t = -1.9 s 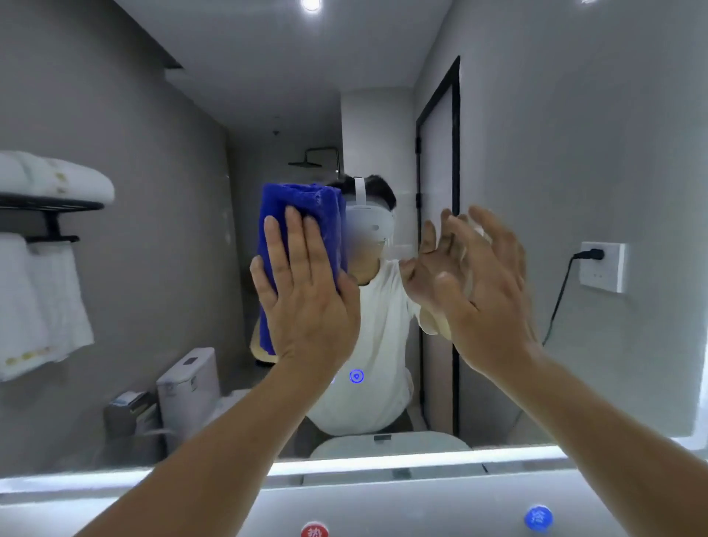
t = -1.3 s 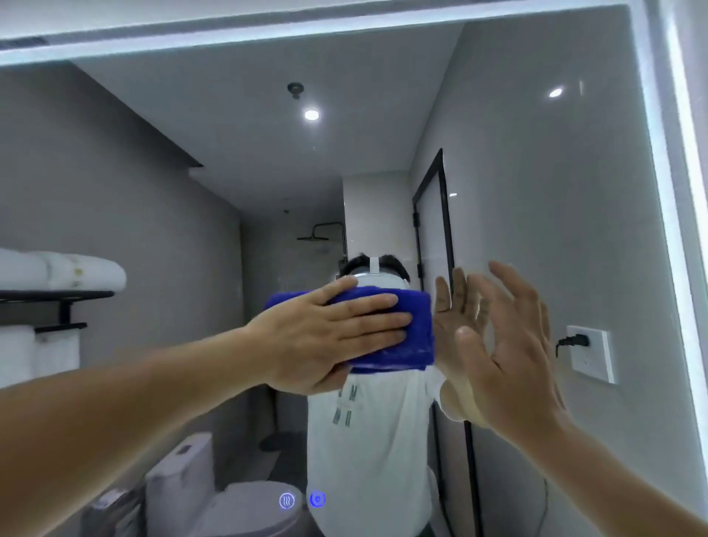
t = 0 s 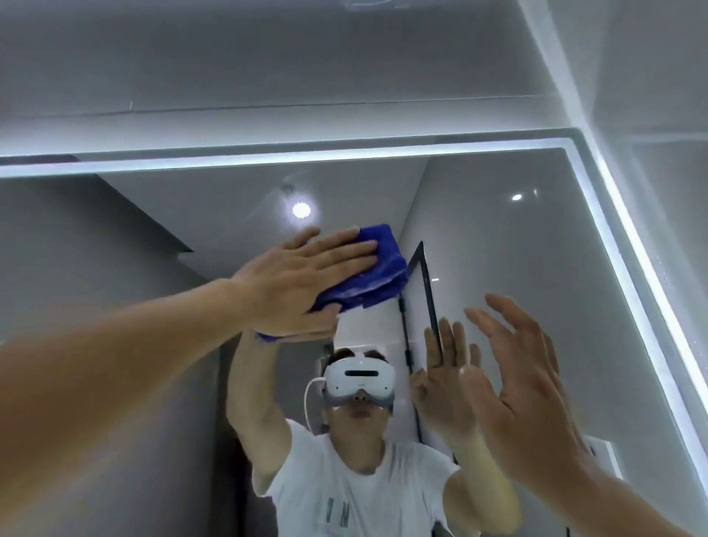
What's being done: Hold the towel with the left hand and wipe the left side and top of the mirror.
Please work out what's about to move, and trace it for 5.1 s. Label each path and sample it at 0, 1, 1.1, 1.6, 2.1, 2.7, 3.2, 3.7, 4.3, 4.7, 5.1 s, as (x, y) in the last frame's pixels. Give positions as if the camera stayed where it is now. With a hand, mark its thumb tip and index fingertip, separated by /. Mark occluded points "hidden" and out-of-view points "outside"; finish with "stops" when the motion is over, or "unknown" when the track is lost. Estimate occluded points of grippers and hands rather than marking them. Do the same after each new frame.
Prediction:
blue folded towel: (337, 281) (366, 300) (371, 311) (367, 166) (397, 307) outside outside outside (393, 213) (445, 362) (451, 319)
left hand: (344, 304)/(370, 254) (381, 343)/(401, 289) (372, 350)/(404, 303) (382, 167)/(378, 122) (419, 346)/(422, 288) outside outside outside (421, 225)/(409, 172) (467, 410)/(480, 346) (454, 354)/(483, 308)
right hand: (466, 363)/(458, 312) (493, 271)/(489, 228) (505, 268)/(500, 225) (535, 267)/(527, 222) (514, 341)/(506, 287) outside/(569, 490) outside outside/(619, 458) (624, 357)/(612, 297) (614, 335)/(603, 284) (597, 312)/(588, 263)

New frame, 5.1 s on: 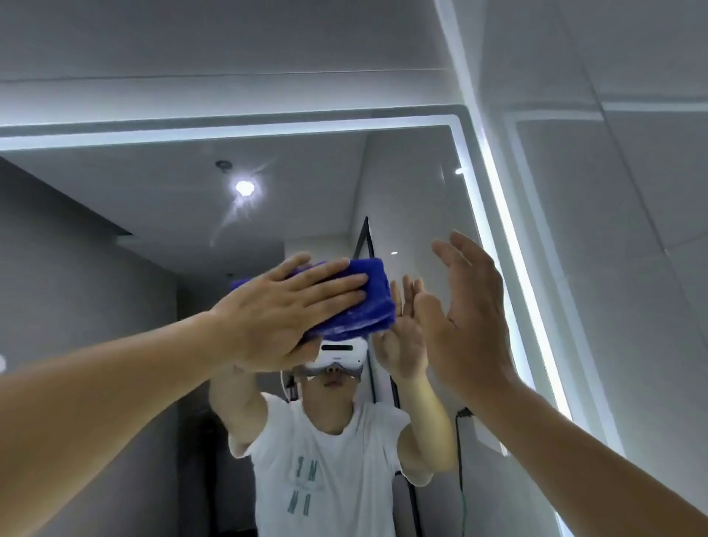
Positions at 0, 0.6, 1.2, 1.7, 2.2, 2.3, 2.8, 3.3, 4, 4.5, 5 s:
blue folded towel: (323, 301) (288, 136) (367, 257) (304, 158) (393, 329) (404, 376) outside outside (294, 238) (118, 195) (119, 258)
left hand: (325, 335)/(355, 289) (313, 143)/(302, 92) (383, 289)/(400, 244) (332, 167)/(321, 120) (416, 367)/(427, 313) (425, 420)/(441, 363) outside outside (313, 251)/(320, 204) (136, 194)/(111, 146) (154, 265)/(123, 212)
right hand: (427, 291)/(430, 244) (448, 240)/(454, 191) (494, 228)/(498, 178) (504, 216)/(503, 168) (491, 344)/(496, 297) (511, 391)/(515, 337) outside/(610, 536) outside/(577, 496) (359, 283)/(371, 243) (233, 260)/(259, 209) (196, 299)/(229, 243)

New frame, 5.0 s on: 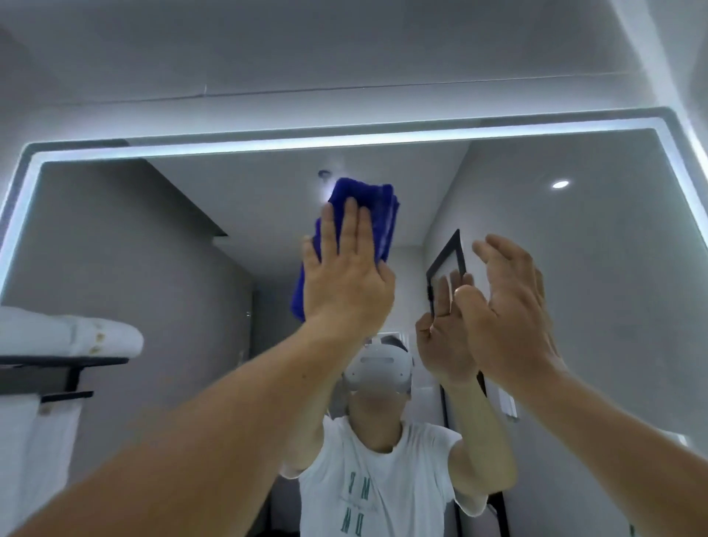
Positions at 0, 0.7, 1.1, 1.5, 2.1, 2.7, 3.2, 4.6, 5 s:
blue folded towel: (348, 246) (175, 268) (21, 283) (24, 282) (266, 237) (154, 203) (94, 235) outside (52, 383)
left hand: (378, 255)/(357, 205) (188, 267)/(166, 219) (36, 281)/(15, 238) (43, 281)/(27, 237) (286, 248)/(295, 201) (159, 204)/(155, 160) (95, 233)/(100, 193) outside (69, 409)/(82, 358)
right hand: (465, 286)/(473, 236) (306, 314)/(326, 260) (142, 334)/(180, 283) (107, 351)/(151, 296) (285, 337)/(312, 276) (297, 325)/(334, 271) (180, 344)/(223, 282) (91, 485)/(152, 413) (72, 463)/(129, 398)

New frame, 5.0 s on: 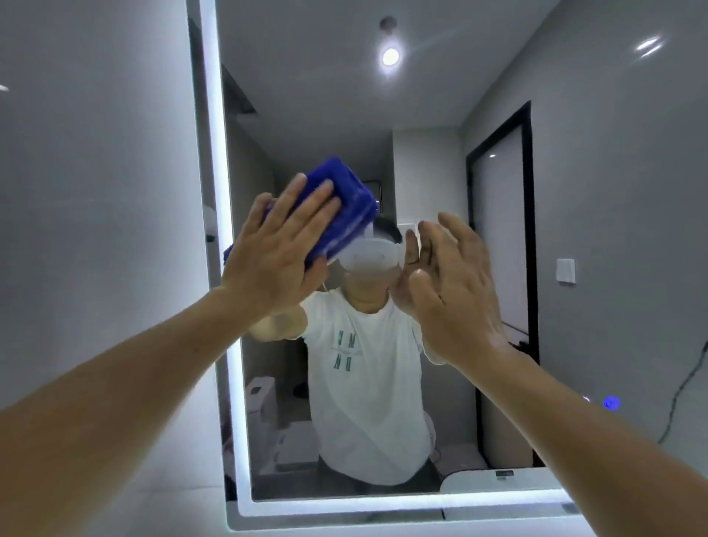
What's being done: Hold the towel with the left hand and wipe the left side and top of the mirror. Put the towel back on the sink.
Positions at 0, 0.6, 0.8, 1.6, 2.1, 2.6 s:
blue folded towel: (310, 221) (310, 395) (309, 456) outside outside outside
left hand: (328, 244)/(334, 198) (328, 430)/(339, 384) (312, 502)/(339, 454) outside outside outside
right hand: (418, 269)/(422, 225) (398, 383)/(397, 331) (390, 455)/(393, 395) outside outside outside

